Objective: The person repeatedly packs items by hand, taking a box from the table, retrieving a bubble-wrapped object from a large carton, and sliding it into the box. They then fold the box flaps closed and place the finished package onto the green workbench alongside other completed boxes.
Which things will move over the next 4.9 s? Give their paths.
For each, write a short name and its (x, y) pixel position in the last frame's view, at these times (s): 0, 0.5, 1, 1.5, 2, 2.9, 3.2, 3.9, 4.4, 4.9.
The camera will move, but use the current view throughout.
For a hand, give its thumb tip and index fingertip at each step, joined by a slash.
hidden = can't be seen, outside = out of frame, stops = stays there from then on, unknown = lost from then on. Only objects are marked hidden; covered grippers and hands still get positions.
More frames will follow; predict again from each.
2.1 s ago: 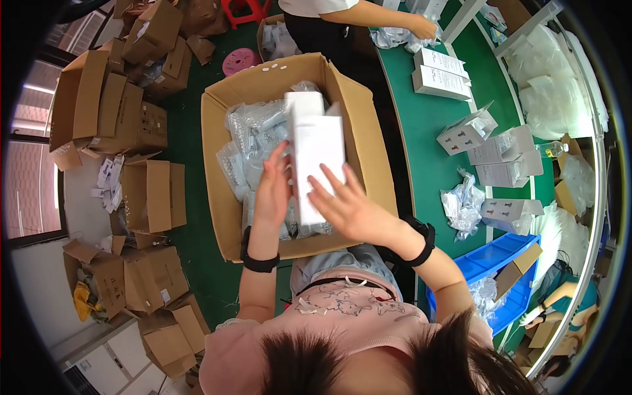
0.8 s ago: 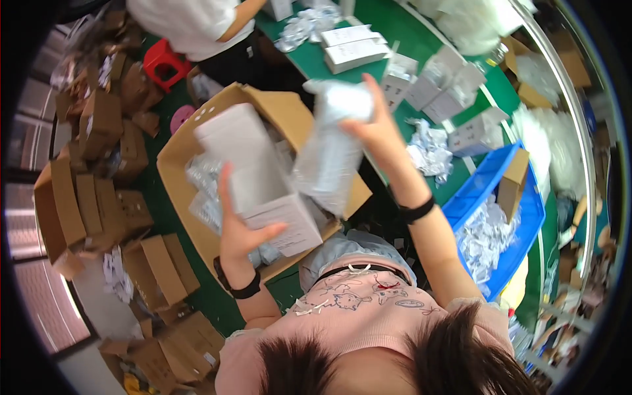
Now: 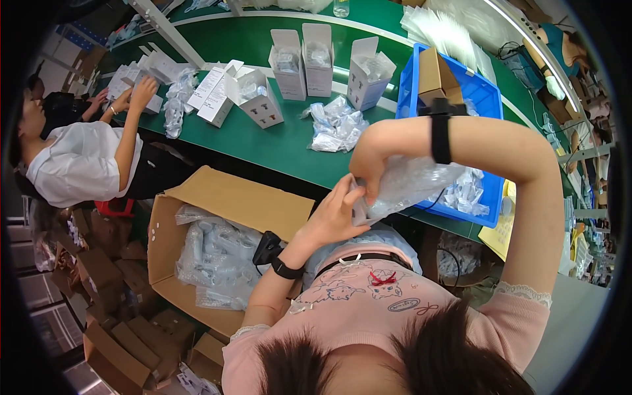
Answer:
white product box: (358, 207) (346, 193) (287, 125) (279, 138) (278, 138) (298, 106) (286, 93) (273, 98) (291, 114) (282, 115)
bubble-wrapped item: (405, 185) (347, 152) (290, 115) (281, 133) (278, 135) (297, 102) (283, 88) (267, 94) (291, 114) (283, 115)
white product box: (257, 99) (257, 99) (257, 99) (257, 99) (257, 99) (252, 96) (248, 89) stops
small bagged accessory: hidden hidden hidden (329, 138) (286, 143) hidden hidden hidden hidden hidden
left hand: (365, 226)/(362, 185) (358, 209)/(322, 171) (310, 155)/(267, 140) (294, 160)/(268, 144) (276, 144)/(269, 143) (268, 114)/(252, 103) (263, 106)/(249, 102) (276, 174)/(261, 158) (306, 132)/(279, 101) (295, 139)/(274, 107)
right hand: (371, 207)/(367, 183) (344, 167)/(334, 131) (327, 132)/(325, 120) (334, 149)/(332, 136) (297, 151)/(291, 143) (296, 132)/(310, 114) (282, 115)/(299, 99) (284, 115)/(299, 82) (312, 130)/(311, 114) (333, 134)/(329, 123)

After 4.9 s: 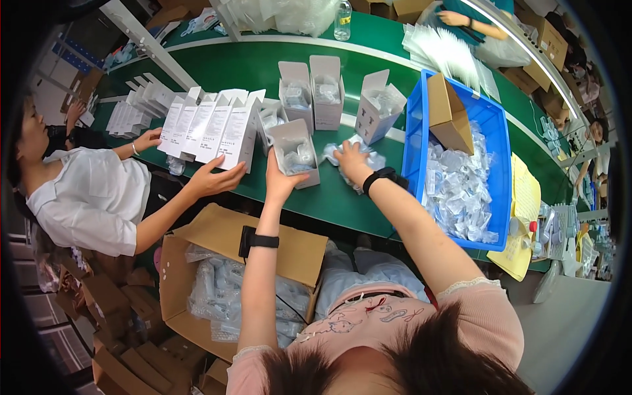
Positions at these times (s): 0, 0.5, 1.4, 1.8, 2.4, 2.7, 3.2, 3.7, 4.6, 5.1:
white product box: (294, 155) (340, 136) (349, 133) stops
bubble-wrapped item: (297, 158) (342, 138) (352, 134) stops
white product box: (272, 118) (272, 118) (278, 137) (305, 130) (310, 134) stops
white product box: (379, 109) (379, 109) (382, 108) (391, 117) stops
white product box: (226, 136) (226, 136) (226, 136) (226, 136) (257, 130) (259, 148) (267, 269) (237, 355) (228, 323) (309, 264)
bubble-wrapped item: hidden hidden hidden hidden hidden hidden hidden hidden (233, 282) (305, 261)
pile of small plastic bags: (355, 161) (379, 183) (384, 178) stops
left hand: (307, 177)/(284, 144) (348, 156)/(327, 125) (281, 142)/(269, 143) (319, 157)/(304, 146) (270, 140)/(264, 116) (263, 159)/(250, 137) (287, 290)/(229, 283) (237, 362)/(207, 366) (254, 326)/(213, 332) (331, 272)/(272, 258)
right hand: (342, 166)/(337, 155) (375, 169)/(374, 158) (399, 101)/(398, 96) (412, 117)/(414, 114) (426, 163)/(429, 146) (361, 227)/(354, 207) (287, 287)/(267, 237) (245, 328)/(224, 314) (254, 267)/(235, 256) (322, 253)/(288, 244)

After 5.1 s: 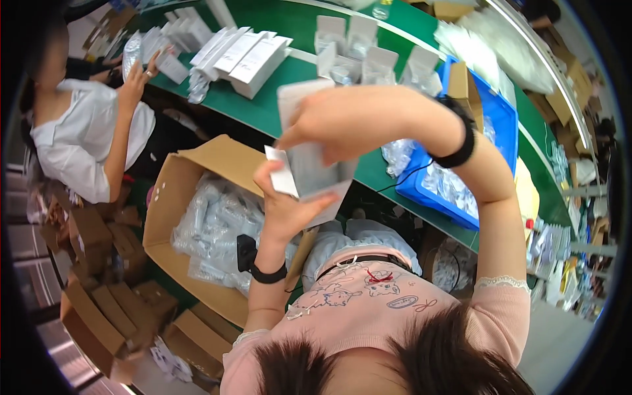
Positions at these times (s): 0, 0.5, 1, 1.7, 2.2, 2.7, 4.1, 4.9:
white product box: (316, 178) (346, 126) (343, 138) (344, 135) (341, 134) (339, 133) (292, 69) (295, 68)
bubble-wrapped item: (316, 163) (350, 128) (344, 139) (346, 138) (343, 136) (341, 134) (292, 65) (296, 61)
small bagged accessory: hidden (377, 129) (371, 137) (345, 138) (335, 136) (339, 142) hidden hidden
left hand: (334, 197)/(281, 162) (357, 148)/(328, 125) (345, 156)/(340, 141) (337, 136)/(329, 132) (336, 134)/(328, 127) (339, 158)/(335, 127) (300, 80)/(272, 59) (254, 83)/(242, 56)
right hand: (335, 157)/(303, 143) (377, 134)/(376, 127) (379, 140)/(380, 136) (361, 148)/(361, 145) (349, 151)/(350, 147) (349, 157)/(346, 146) (364, 180)/(359, 172) unknown

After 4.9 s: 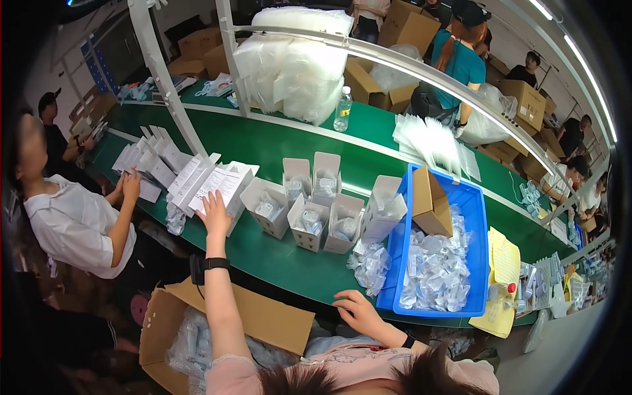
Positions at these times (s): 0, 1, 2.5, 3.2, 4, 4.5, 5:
white product box: (223, 192) (261, 346) (240, 387) (340, 336) (305, 275) (310, 274) (314, 264)
bubble-wrapped item: hidden hidden (241, 364) (344, 286) (307, 277) (311, 275) (314, 270)
small bagged accessory: hidden hidden hidden hidden (361, 255) (345, 248) (307, 272)
left hand: (229, 217)/(215, 190) (296, 373)/(229, 359) (257, 391)/(214, 381) (345, 339)/(308, 318) (309, 293)/(287, 275) (302, 274)/(298, 271) (306, 267)/(303, 264)

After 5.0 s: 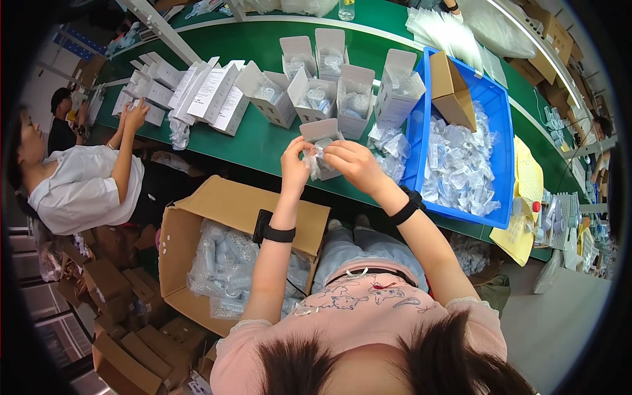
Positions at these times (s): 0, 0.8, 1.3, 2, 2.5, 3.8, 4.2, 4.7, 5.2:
white product box: (323, 148) (325, 153) (270, 128) (252, 134) stops
bubble-wrapped item: (324, 154) (327, 155) (274, 126) hidden hidden (252, 134) stops
white product box: (214, 93) (214, 93) (214, 93) (214, 93) (225, 83) (252, 312) (246, 309) (244, 254) (310, 181)
bubble-wrapped item: hidden hidden hidden hidden hidden (220, 259) (189, 268) (208, 216) (307, 188)
left hand: (316, 153)/(313, 151) (311, 150)/(309, 148) (270, 239)/(255, 229) (274, 220)/(267, 212) (255, 257)/(250, 252) (248, 319)/(225, 327) (248, 309)/(222, 320) (263, 262)/(221, 265) (335, 207)/(292, 196)
right hand: (335, 162)/(329, 156) (332, 175)/(339, 147) (273, 153)/(280, 123) (212, 162)/(202, 147) (197, 108)/(195, 92) (215, 255)/(208, 257) (184, 271)/(178, 261) (214, 224)/(201, 175) (319, 203)/(308, 185)

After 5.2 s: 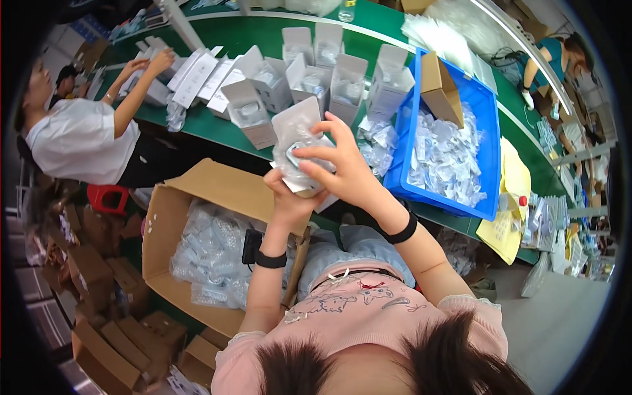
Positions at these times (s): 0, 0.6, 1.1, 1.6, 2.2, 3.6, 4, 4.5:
white product box: (301, 158) (316, 134) (318, 134) (318, 132) (321, 132) (321, 128) (319, 122) (306, 106)
bubble-wrapped item: (299, 155) (314, 138) (316, 139) (317, 138) (319, 137) (322, 131) (319, 125) (305, 105)
small bagged accessory: hidden hidden (366, 133) (325, 134) (344, 116) hidden hidden hidden
left hand: (325, 183)/(284, 168) (325, 152)/(301, 131) (311, 138)/(305, 138) (310, 135)/(304, 135) (309, 133)/(305, 132) (315, 133)/(297, 114) (314, 129)/(301, 120) (305, 191)/(300, 177)
right hand: (309, 170)/(300, 152) (378, 137)/(375, 135) (375, 142)/(374, 141) (344, 142)/(327, 146) (356, 123)/(344, 121) (333, 149)/(341, 121) (316, 154)/(330, 126) (303, 141)/(316, 118)

